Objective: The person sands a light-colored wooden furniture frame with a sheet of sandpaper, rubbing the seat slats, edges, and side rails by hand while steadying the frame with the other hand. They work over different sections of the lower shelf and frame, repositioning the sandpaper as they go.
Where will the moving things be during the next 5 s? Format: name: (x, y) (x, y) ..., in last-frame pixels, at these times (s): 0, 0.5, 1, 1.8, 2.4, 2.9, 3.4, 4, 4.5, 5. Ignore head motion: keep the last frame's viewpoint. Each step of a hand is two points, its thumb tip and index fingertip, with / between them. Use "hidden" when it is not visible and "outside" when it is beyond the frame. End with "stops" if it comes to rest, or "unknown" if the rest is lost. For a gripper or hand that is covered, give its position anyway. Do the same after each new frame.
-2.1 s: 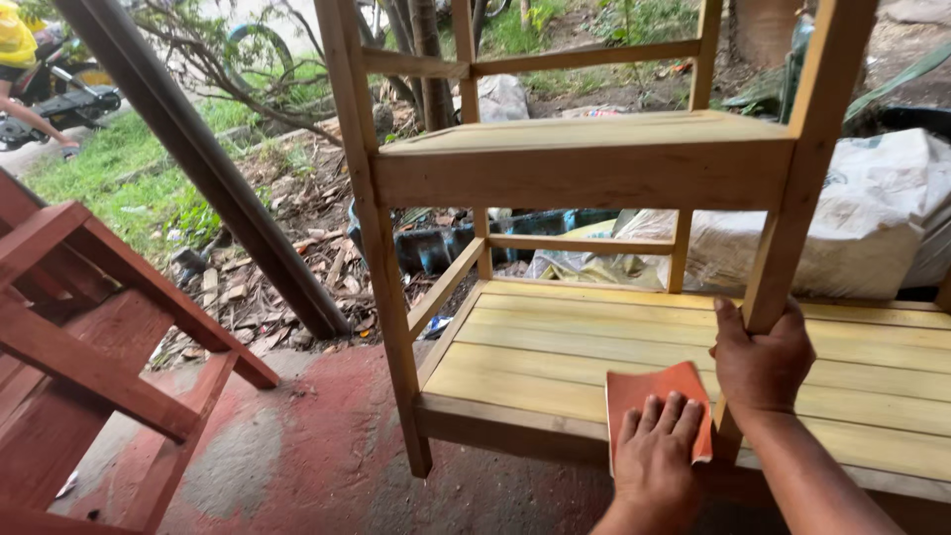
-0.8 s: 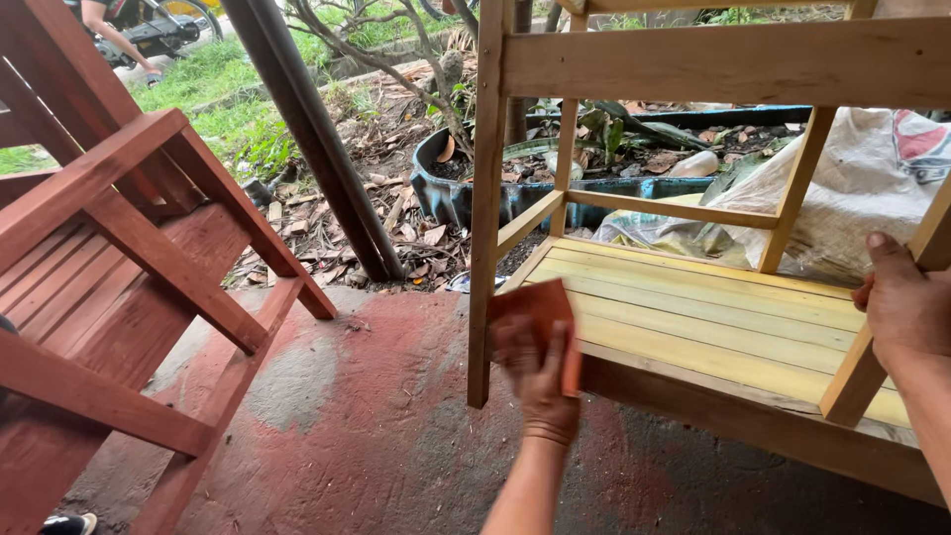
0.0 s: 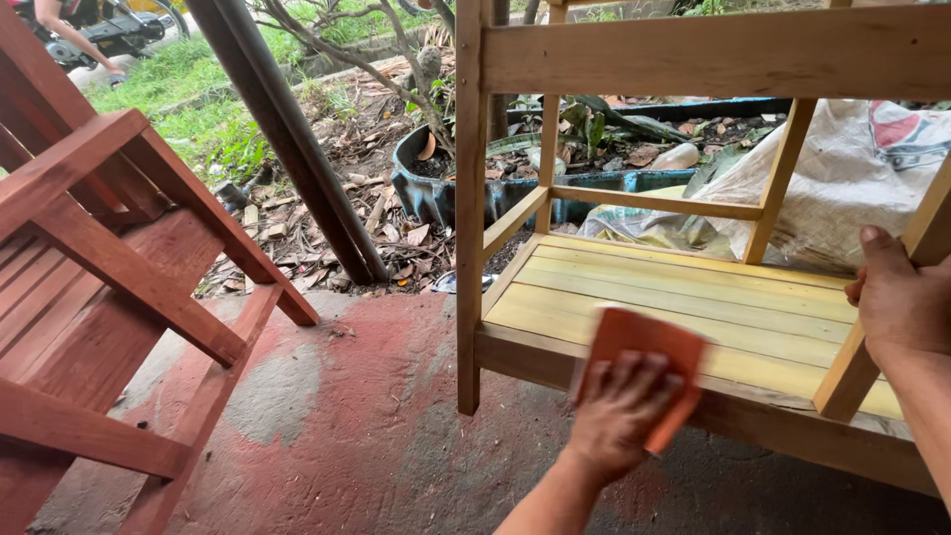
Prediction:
orange sandpaper sheet: (642, 372) (633, 363) (673, 385) (728, 375) (475, 274) (466, 302) (523, 327) (522, 332) (526, 326) (503, 401)
left hand: (647, 415)/(673, 369) (632, 414)/(673, 385) (632, 432)/(677, 408) (750, 418)/(788, 393) (501, 320)/(506, 285) (480, 346)/(493, 307) (526, 363)/(559, 332) (521, 371)/(555, 336) (527, 365)/(561, 330) (493, 442)/(518, 428)
right hand: (867, 234)/(874, 252) (873, 234)/(888, 251) (874, 234)/(897, 248) (858, 246)/(887, 270) (871, 237)/(869, 249) (886, 233)/(873, 239) (875, 261)/outside (619, 428)/(623, 337) (625, 416)/(610, 337) (627, 415)/(615, 332)

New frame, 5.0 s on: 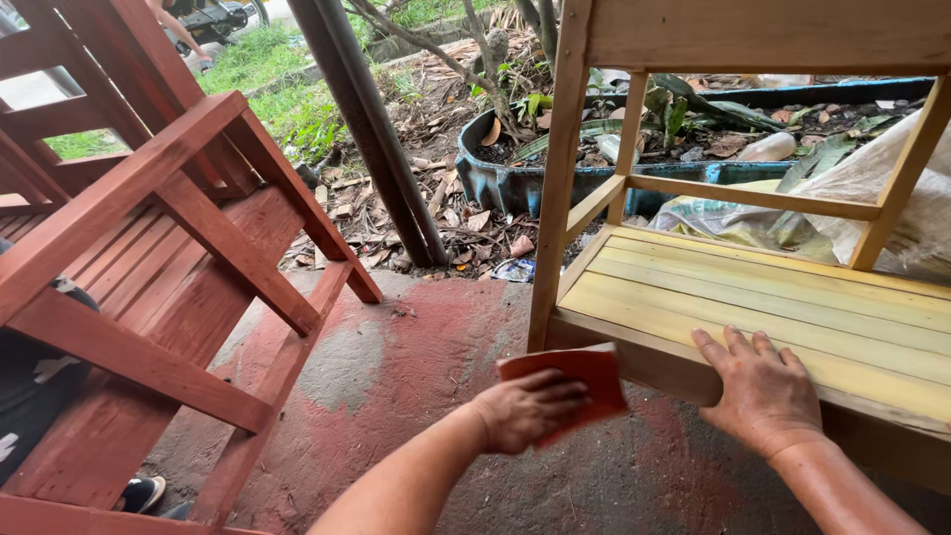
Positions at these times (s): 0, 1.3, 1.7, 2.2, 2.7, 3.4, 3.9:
orange sandpaper sheet: (568, 389) (556, 352) (553, 357) (556, 356) (548, 366) (552, 361) (545, 372)
left hand: (556, 429)/(582, 419) (579, 385)/(567, 376) (580, 386)/(568, 371) (588, 378)/(579, 361) (586, 390)/(573, 381) (595, 379)/(578, 372) (588, 392)/(575, 380)
right hand: (702, 417)/(695, 330) (705, 405)/(702, 318) (706, 406)/(701, 320) (705, 402)/(702, 317) (711, 396)/(704, 317) stops

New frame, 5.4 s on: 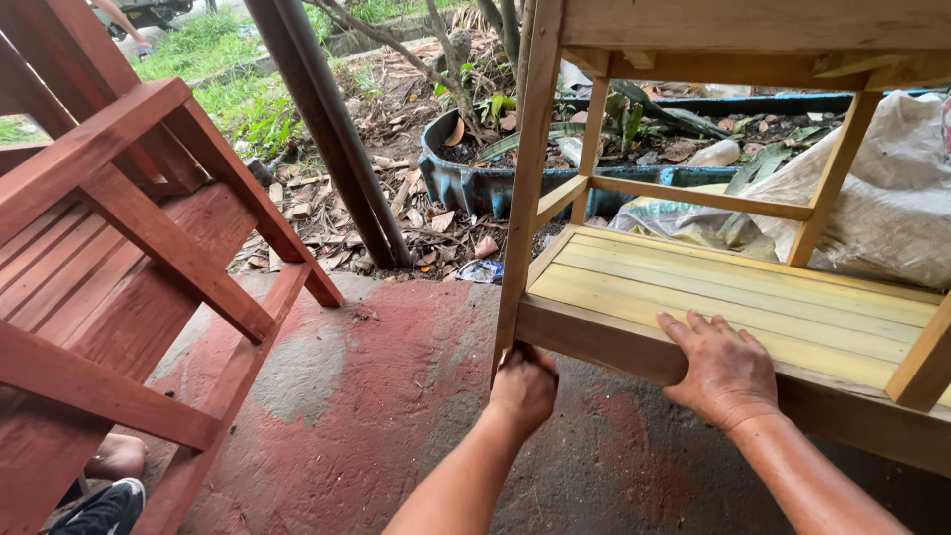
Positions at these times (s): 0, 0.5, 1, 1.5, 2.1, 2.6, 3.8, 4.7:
orange sandpaper sheet: (519, 354) (511, 364) (524, 355) (519, 356) (497, 292) (514, 282) (500, 205) (484, 267)
left hand: (555, 371)/(545, 359) (552, 376)/(536, 364) (552, 379)/(546, 369) (554, 384)/(539, 388) (526, 296)/(517, 265) (560, 282)/(541, 250) (539, 235)/(524, 176) (520, 283)/(502, 239)
right hand: (665, 395)/(658, 315) (666, 397)/(658, 316) (664, 400)/(657, 318) (663, 396)/(660, 315) (666, 395)/(663, 315) (673, 396)/(667, 317) (663, 397)/(668, 325) (653, 401)/(658, 334)

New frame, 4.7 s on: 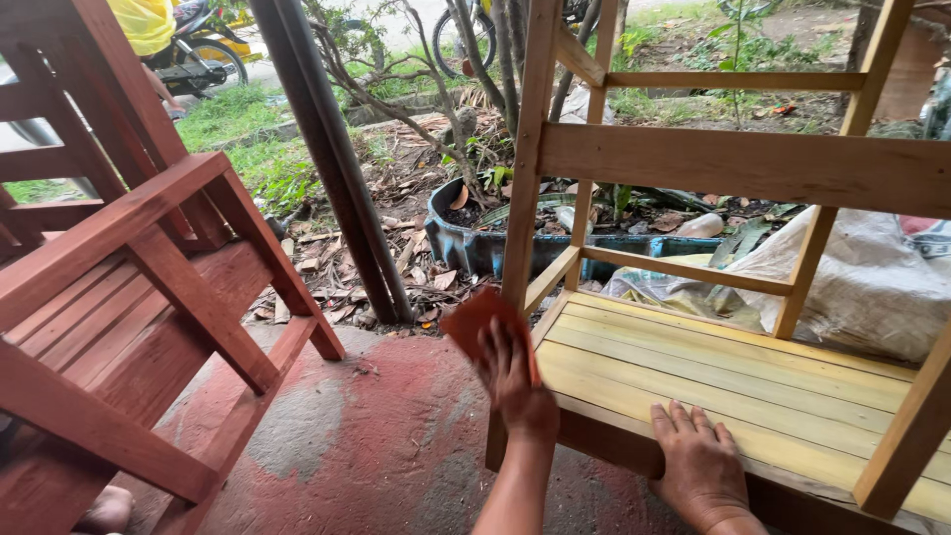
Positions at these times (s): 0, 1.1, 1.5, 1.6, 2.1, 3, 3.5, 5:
orange sandpaper sheet: (490, 334) (503, 255) (503, 266) (498, 214) (732, 165) (666, 160) (577, 158) outside
left hand: (524, 351)/(508, 308) (536, 289)/(530, 235) (539, 295)/(529, 241) (544, 236)/(527, 193) (755, 218)/(782, 171) (706, 210)/(720, 134) (634, 216)/(632, 144) outside
right hand: (655, 474)/(657, 405) (657, 484)/(658, 406) (655, 489)/(657, 409) (652, 484)/(656, 407) (634, 468)/(656, 406) (638, 480)/(653, 413) (696, 531)/(731, 445) outside

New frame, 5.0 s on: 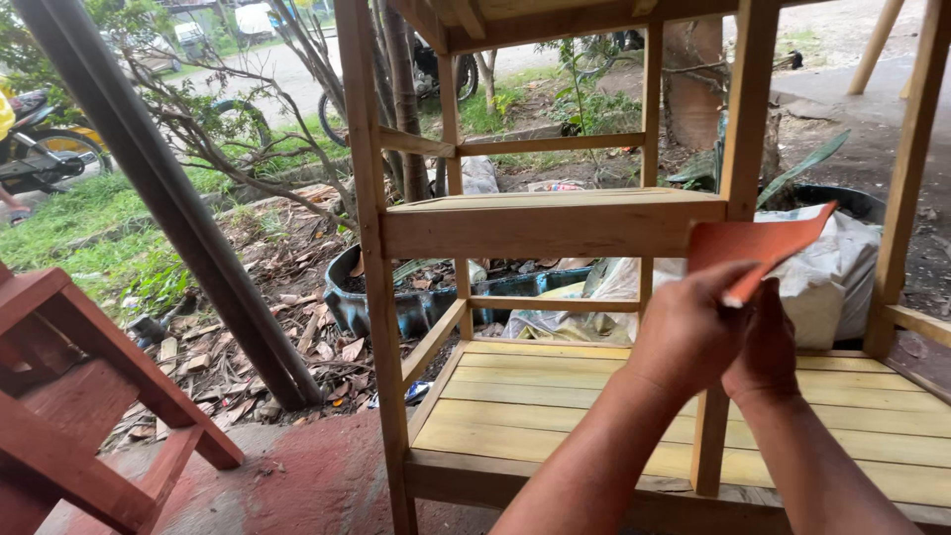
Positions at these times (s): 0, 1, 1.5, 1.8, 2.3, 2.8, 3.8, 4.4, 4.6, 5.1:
orange sandpaper sheet: (755, 250) (950, 315) (756, 469) (764, 471) (771, 481) (767, 461) (908, 493) (901, 489) (761, 477) (784, 470)
left hand: (758, 301)/(756, 267) (775, 255)/(745, 182) (725, 299)/(725, 231) (731, 320)/(741, 293) (735, 337)/(701, 334) (721, 407)/(716, 418) (734, 375)/(716, 393) (722, 357)/(714, 366) (723, 353)/(714, 364) (722, 348)/(712, 363)
right hand: (772, 276)/(734, 258) outside (755, 510)/(751, 479) (728, 485)/(736, 478) outside/(755, 473) (744, 511)/(720, 467) (857, 515)/(843, 473) (851, 490)/(842, 475) (748, 524)/(729, 492) (770, 508)/(755, 476)

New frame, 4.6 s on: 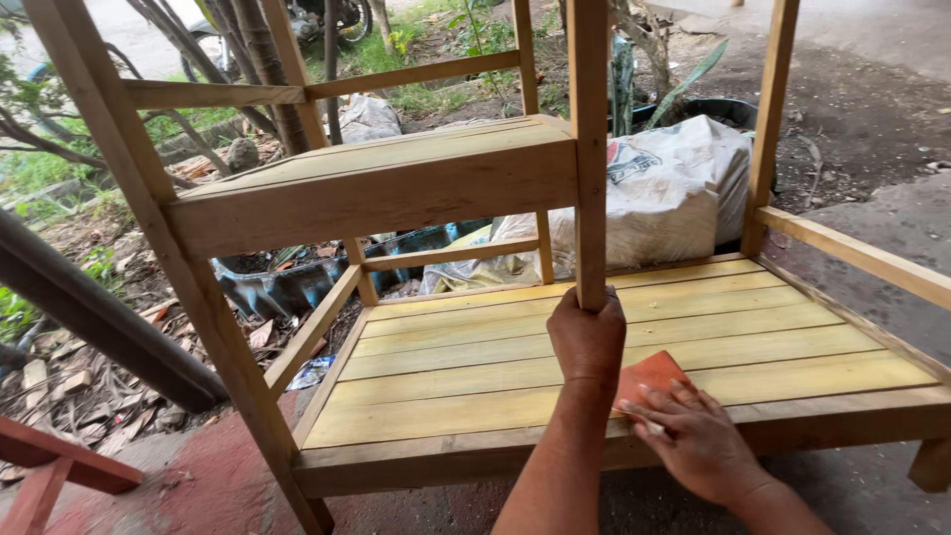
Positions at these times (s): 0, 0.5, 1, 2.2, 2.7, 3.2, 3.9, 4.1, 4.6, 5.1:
orange sandpaper sheet: (654, 388) (673, 377) (730, 369) (661, 392) (745, 381) (796, 398) (928, 397) (868, 394) (793, 397) (686, 421)
left hand: (609, 286)/(603, 296) (606, 282)/(600, 296) (609, 278)/(603, 293) (614, 269)/(606, 281) (610, 264)/(599, 278) (604, 263)/(593, 275) (606, 258)/(591, 269) (603, 256)/(590, 268) (602, 254)/(587, 261) (605, 250)/(588, 257)
right hand: (645, 431)/(630, 406) (662, 413)/(651, 387) (716, 404)/(705, 391) (652, 441)/(629, 405) (732, 416)/(720, 382) (726, 408)/(774, 385) (858, 401)/(894, 381) (797, 394)/(846, 374) (728, 433)/(776, 396) (645, 458)/(645, 419)

